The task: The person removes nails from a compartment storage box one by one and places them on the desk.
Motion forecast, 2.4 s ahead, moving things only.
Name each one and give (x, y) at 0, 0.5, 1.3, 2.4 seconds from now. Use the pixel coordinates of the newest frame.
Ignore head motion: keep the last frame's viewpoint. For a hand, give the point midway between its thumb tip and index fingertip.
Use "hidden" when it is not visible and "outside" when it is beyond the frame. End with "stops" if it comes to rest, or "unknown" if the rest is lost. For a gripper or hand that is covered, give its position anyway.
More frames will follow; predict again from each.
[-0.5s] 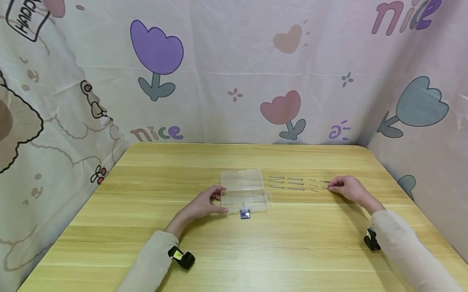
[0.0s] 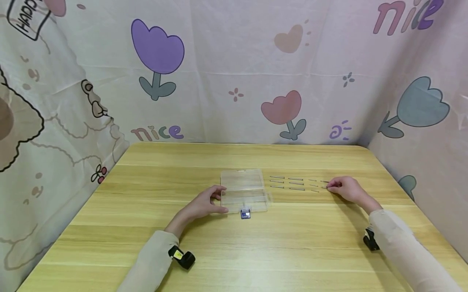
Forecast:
right hand: (326, 190) (325, 190) (326, 189) (305, 191)

